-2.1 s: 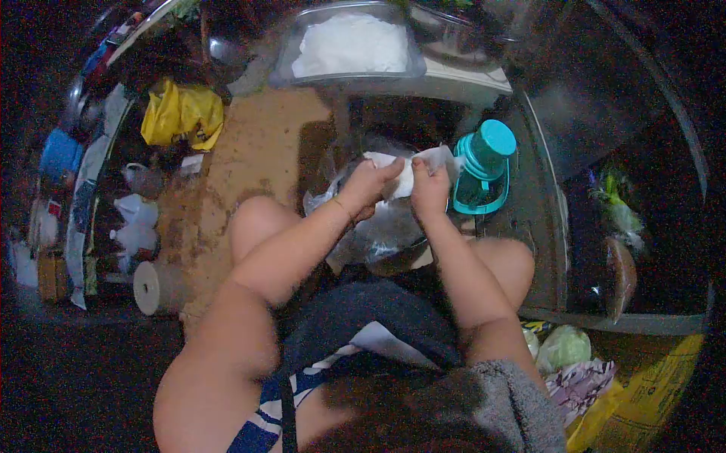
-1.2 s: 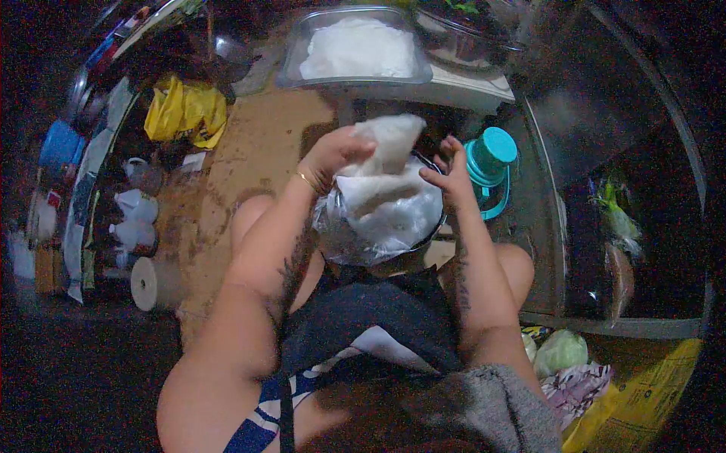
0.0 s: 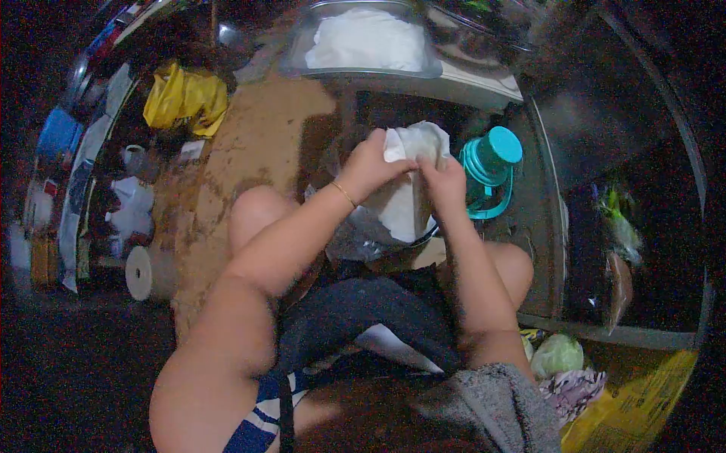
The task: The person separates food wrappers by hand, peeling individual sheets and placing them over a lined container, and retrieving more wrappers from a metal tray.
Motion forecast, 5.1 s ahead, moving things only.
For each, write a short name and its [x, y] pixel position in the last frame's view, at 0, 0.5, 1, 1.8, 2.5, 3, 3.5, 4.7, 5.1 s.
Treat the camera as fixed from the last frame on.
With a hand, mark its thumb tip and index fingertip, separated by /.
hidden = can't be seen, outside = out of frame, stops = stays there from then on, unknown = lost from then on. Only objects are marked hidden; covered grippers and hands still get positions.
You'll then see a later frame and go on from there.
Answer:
bunch of white food wrappers: [411, 172] [416, 180] [418, 179] [420, 187] [424, 176] [430, 173] [436, 170] [423, 173] [402, 148]
left hand: [409, 161]/[388, 145] [412, 167]/[409, 150] [413, 163]/[411, 154] [416, 165]/[414, 156] [406, 153]/[396, 156] [398, 150]/[390, 153] [385, 152]/[378, 155] [394, 145]/[400, 151] [383, 134]/[379, 117]
right hand: [420, 158]/[427, 161] [422, 160]/[424, 160] [424, 161]/[427, 156] [433, 172]/[427, 152] [439, 162]/[439, 162] [455, 159]/[457, 164] [475, 169]/[480, 172] [464, 145]/[452, 133] [424, 185]/[421, 167]

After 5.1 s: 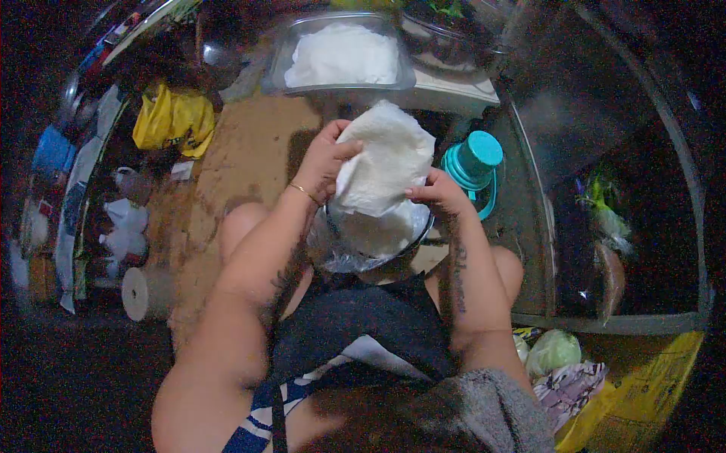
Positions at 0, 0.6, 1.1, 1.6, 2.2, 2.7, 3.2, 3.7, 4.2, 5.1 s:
bunch of white food wrappers: [383, 159] [376, 147] [393, 173] [415, 154] [424, 166] [411, 165] [411, 163] [401, 178] [407, 170] [407, 187]
left hand: [365, 146]/[361, 131] [340, 132]/[338, 101] [381, 188]/[396, 149] [400, 181]/[396, 166] [411, 189]/[414, 172] [399, 180]/[403, 173] [407, 188]/[408, 174] [396, 174]/[395, 176] [397, 172]/[394, 179] [403, 181]/[393, 181]
right hand: [406, 192]/[403, 176] [421, 160]/[422, 149] [399, 160]/[379, 168] [424, 163]/[417, 160] [426, 185]/[427, 161] [411, 192]/[420, 159] [413, 188]/[421, 157] [414, 186]/[421, 165] [420, 180]/[413, 179] [414, 183]/[415, 185]

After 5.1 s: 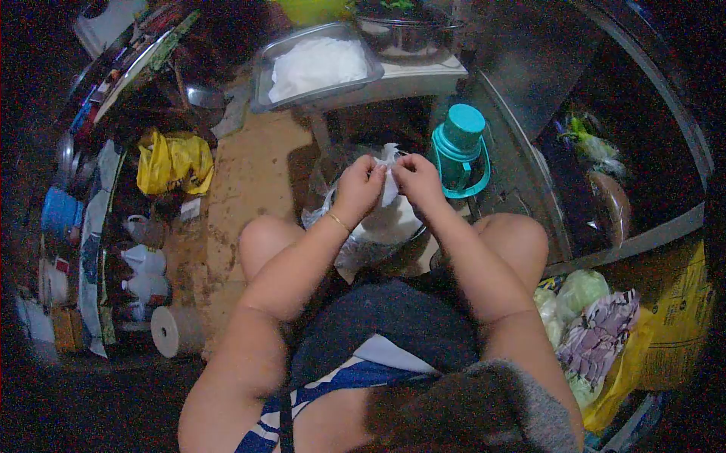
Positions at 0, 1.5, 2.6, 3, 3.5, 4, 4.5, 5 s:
bunch of white food wrappers: [389, 172] [387, 181] [387, 184] [391, 170] [391, 175] [366, 162] [363, 158] [401, 151]
left hand: [383, 167]/[374, 169] [380, 170]/[378, 163] [379, 164]/[375, 163] [352, 142]/[347, 137] [359, 145]/[365, 143] [327, 137]/[332, 128] [336, 139]/[339, 134] [389, 171]/[389, 158]
right hand: [395, 168]/[396, 170] [391, 174]/[388, 171] [390, 174]/[392, 176] [422, 154]/[404, 141] [447, 142]/[424, 134] [406, 162]/[390, 145] [386, 172]/[380, 166] [401, 171]/[394, 157]

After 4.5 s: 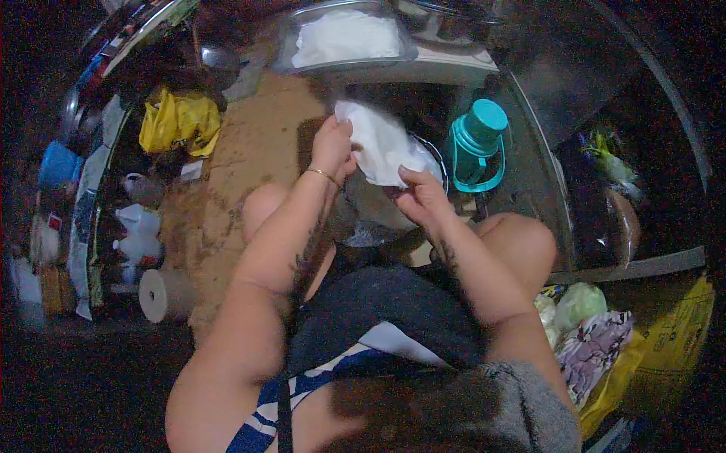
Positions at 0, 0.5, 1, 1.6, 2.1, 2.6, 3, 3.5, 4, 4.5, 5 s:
bunch of white food wrappers: [380, 145] [421, 142] [415, 145] [408, 151] [405, 162] [408, 154] [401, 168] [404, 160] [399, 154] [402, 144] [400, 146]
left hand: [353, 123]/[357, 117] [408, 163]/[409, 149] [409, 152]/[405, 150] [397, 145]/[392, 148] [395, 156]/[384, 153] [398, 163]/[391, 160] [372, 150]/[367, 145] [410, 170]/[391, 163] [397, 156]/[395, 147] [376, 139]/[366, 139] [379, 122]/[379, 126]
right hand: [403, 162]/[397, 154] [418, 162]/[413, 147] [423, 148]/[419, 137] [417, 154]/[417, 141] [416, 165]/[414, 151] [405, 164]/[416, 152] [429, 163]/[436, 158] [418, 165]/[415, 159] [410, 169]/[411, 164] [433, 170]/[429, 145] [423, 163]/[427, 127]

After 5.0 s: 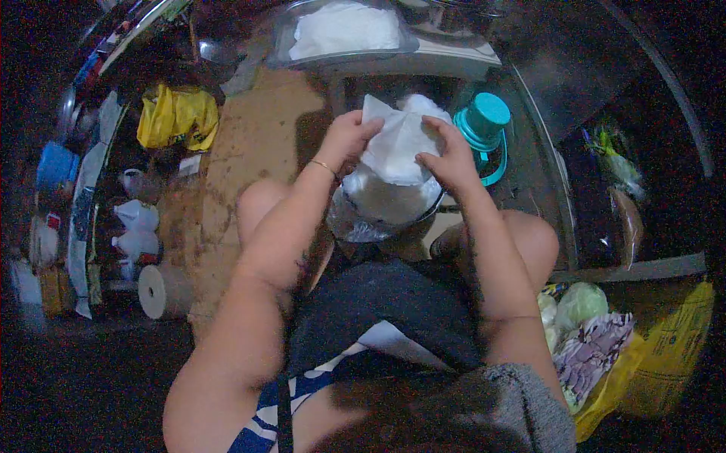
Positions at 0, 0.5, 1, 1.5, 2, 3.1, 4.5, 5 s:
bunch of white food wrappers: [400, 142] [423, 136] [407, 148] [406, 146] [419, 148] [412, 138] [464, 138] [470, 143]
left hand: [379, 117]/[380, 121] [411, 151]/[411, 150] [404, 146]/[401, 147] [376, 129]/[381, 133] [392, 137]/[403, 145] [388, 119]/[391, 125] [347, 96]/[346, 100] [351, 95]/[349, 98]
right hand: [424, 159]/[428, 122] [427, 150]/[435, 114] [435, 138]/[417, 144] [427, 153]/[421, 149] [423, 147]/[419, 140] [432, 137]/[427, 131] [486, 144]/[485, 141] [490, 121]/[471, 118]

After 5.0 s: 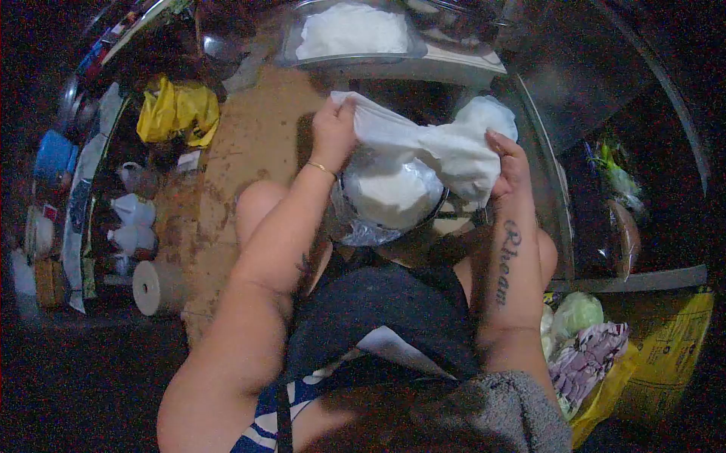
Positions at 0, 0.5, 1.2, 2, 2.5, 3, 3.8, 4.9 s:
bunch of white food wrappers: [473, 151] [495, 149] [494, 182] [453, 138] [457, 137] [423, 136] [381, 152] [376, 158]
single thin white food wrapper: [380, 126] [379, 123] [347, 118] [324, 105] [355, 5] [325, 43] stops
left hand: [354, 99]/[352, 101] [346, 93]/[342, 96] [317, 93]/[316, 93] [315, 61]/[319, 67] outside [414, 108]/[404, 66] [370, 126]/[367, 122] [371, 129]/[366, 130]
right hand: [494, 129]/[474, 125] [531, 130]/[510, 128] [517, 160]/[512, 163] [461, 109]/[455, 118] [467, 109]/[450, 115] [436, 109]/[408, 112] [388, 134]/[383, 133] [380, 146]/[378, 141]

